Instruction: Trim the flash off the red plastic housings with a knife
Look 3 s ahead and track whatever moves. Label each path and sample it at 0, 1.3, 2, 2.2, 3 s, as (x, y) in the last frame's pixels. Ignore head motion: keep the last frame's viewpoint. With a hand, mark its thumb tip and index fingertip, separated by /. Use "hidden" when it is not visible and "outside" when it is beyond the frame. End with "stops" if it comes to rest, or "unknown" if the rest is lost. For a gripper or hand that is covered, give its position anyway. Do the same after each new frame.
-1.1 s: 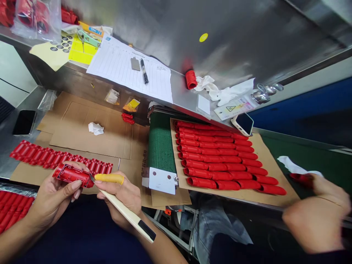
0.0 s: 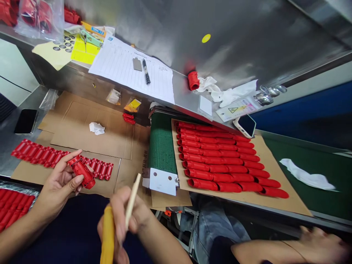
red plastic housing: (83, 172) (89, 180) (88, 177) (89, 178) (16, 146)
trimming knife with long wooden handle: (131, 203) (121, 233) (131, 200) (136, 195) (120, 175)
left hand: (84, 174)/(79, 150) (90, 170)/(97, 163) (88, 179)/(89, 154) (88, 178)/(89, 156) (22, 141)/(19, 139)
right hand: (125, 212)/(113, 216) (88, 210)/(82, 212) (108, 181)/(104, 173) (111, 174)/(106, 170) (100, 164)/(97, 163)

